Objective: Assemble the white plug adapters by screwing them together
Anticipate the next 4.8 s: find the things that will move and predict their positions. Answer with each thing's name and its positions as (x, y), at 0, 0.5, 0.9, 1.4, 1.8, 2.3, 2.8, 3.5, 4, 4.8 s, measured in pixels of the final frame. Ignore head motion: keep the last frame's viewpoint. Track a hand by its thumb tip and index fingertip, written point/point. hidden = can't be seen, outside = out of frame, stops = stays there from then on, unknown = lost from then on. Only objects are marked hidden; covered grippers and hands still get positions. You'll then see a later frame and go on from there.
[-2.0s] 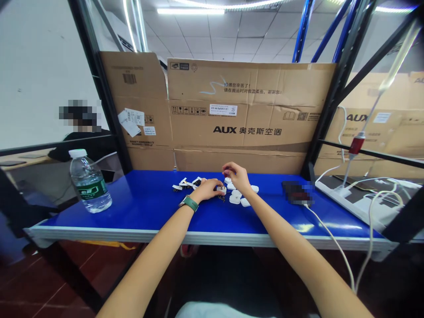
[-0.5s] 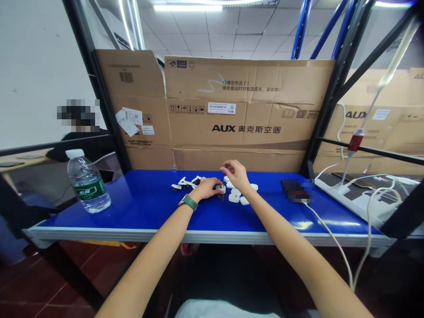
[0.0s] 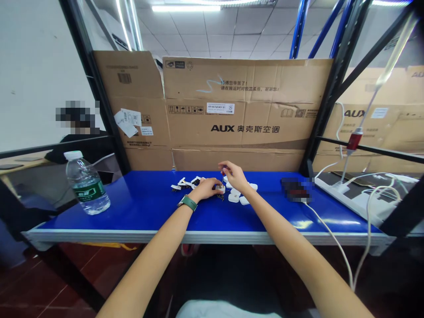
right hand: (224, 170)/(218, 165) (225, 168)/(220, 163) (224, 169)/(221, 164) (223, 172)/(220, 166) (227, 169)/(224, 164) (225, 172)/(226, 163) (225, 172)/(226, 165) (221, 173)/(219, 166) (222, 171)/(220, 166) (229, 167)/(226, 160)

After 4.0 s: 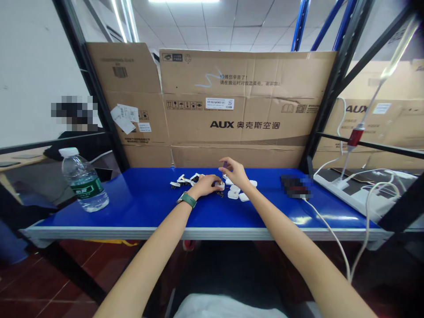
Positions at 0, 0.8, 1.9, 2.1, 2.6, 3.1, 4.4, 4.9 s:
small purple-handled screwdriver: (223, 170) (228, 168) (229, 181) (228, 182) (228, 183) (228, 183) (227, 177) hidden
white plug adapter: (221, 185) (220, 185) (218, 185) (219, 185) (219, 185) (219, 185) (218, 180) (220, 175)
left hand: (223, 189)/(222, 184) (223, 188)/(221, 183) (221, 190)/(221, 191) (217, 180)/(220, 182) (211, 178)/(217, 179) (212, 178)/(216, 181) (220, 185)/(219, 179) (223, 181)/(218, 172)
right hand: (222, 168)/(220, 163) (228, 164)/(226, 157) (228, 186)/(227, 185) (228, 188)/(228, 186) (225, 190)/(226, 189) (226, 190)/(228, 191) (227, 185)/(221, 176) (222, 180)/(219, 171)

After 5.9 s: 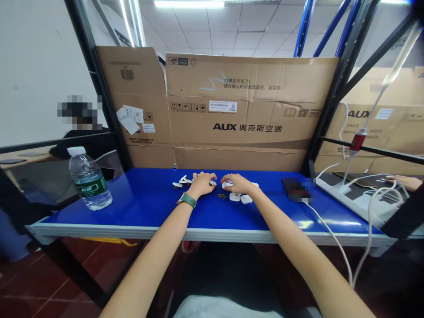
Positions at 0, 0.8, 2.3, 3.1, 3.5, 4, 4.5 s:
white plug adapter: hidden (229, 177) (218, 185) (219, 187) stops
left hand: (214, 184)/(216, 181) (213, 181)/(214, 179) (221, 189)/(218, 182) (222, 188)/(220, 185) (224, 191)/(223, 186) stops
right hand: (226, 188)/(221, 184) (230, 178)/(228, 175) (222, 169)/(223, 165) (222, 172)/(221, 168) (222, 168)/(222, 166) (224, 168)/(218, 166) (225, 167)/(219, 164)

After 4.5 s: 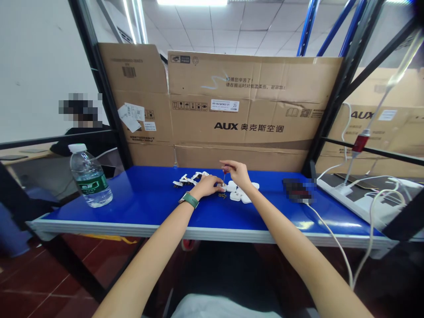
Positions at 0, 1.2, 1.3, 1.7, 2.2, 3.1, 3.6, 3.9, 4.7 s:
small purple-handled screwdriver: (225, 172) (226, 171) (227, 171) (228, 170) (230, 170) (240, 163) (237, 166) (235, 167) hidden
white plug adapter: (222, 187) (222, 187) (222, 187) (222, 187) (222, 187) (221, 187) (221, 187) (220, 186) (222, 170)
left hand: (224, 191)/(223, 186) (225, 190)/(223, 186) (224, 190)/(223, 186) (224, 190)/(223, 186) (227, 187)/(225, 180) (224, 187)/(227, 179) (223, 189)/(226, 185) (223, 190)/(226, 185) (223, 172)/(222, 167)
right hand: (226, 167)/(219, 163) (226, 166)/(222, 163) (224, 168)/(222, 165) (229, 164)/(227, 162) (231, 162)/(229, 161) (240, 161)/(238, 156) (237, 166)/(234, 161) (234, 170)/(232, 165) (221, 175)/(222, 169)

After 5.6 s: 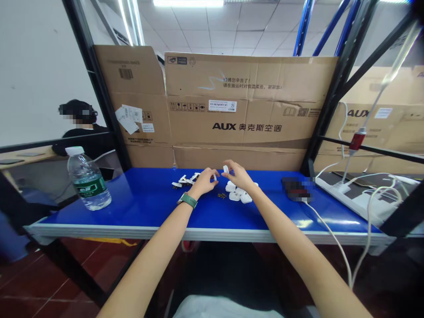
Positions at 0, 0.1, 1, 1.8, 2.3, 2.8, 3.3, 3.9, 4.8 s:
white plug adapter: (226, 170) (226, 171) (229, 186) hidden hidden hidden hidden hidden hidden
left hand: (219, 181)/(220, 177) (217, 184)/(218, 182) (209, 182)/(209, 179) (209, 182)/(213, 181) (208, 182)/(211, 181) (216, 182)/(222, 179) (222, 185)/(223, 180) stops
right hand: (224, 175)/(223, 165) (227, 175)/(221, 167) (228, 188)/(224, 185) (225, 183)/(225, 180) (238, 181)/(239, 180) (224, 182)/(220, 177) (235, 183)/(233, 179) (220, 183)/(216, 178) (221, 183)/(217, 180)

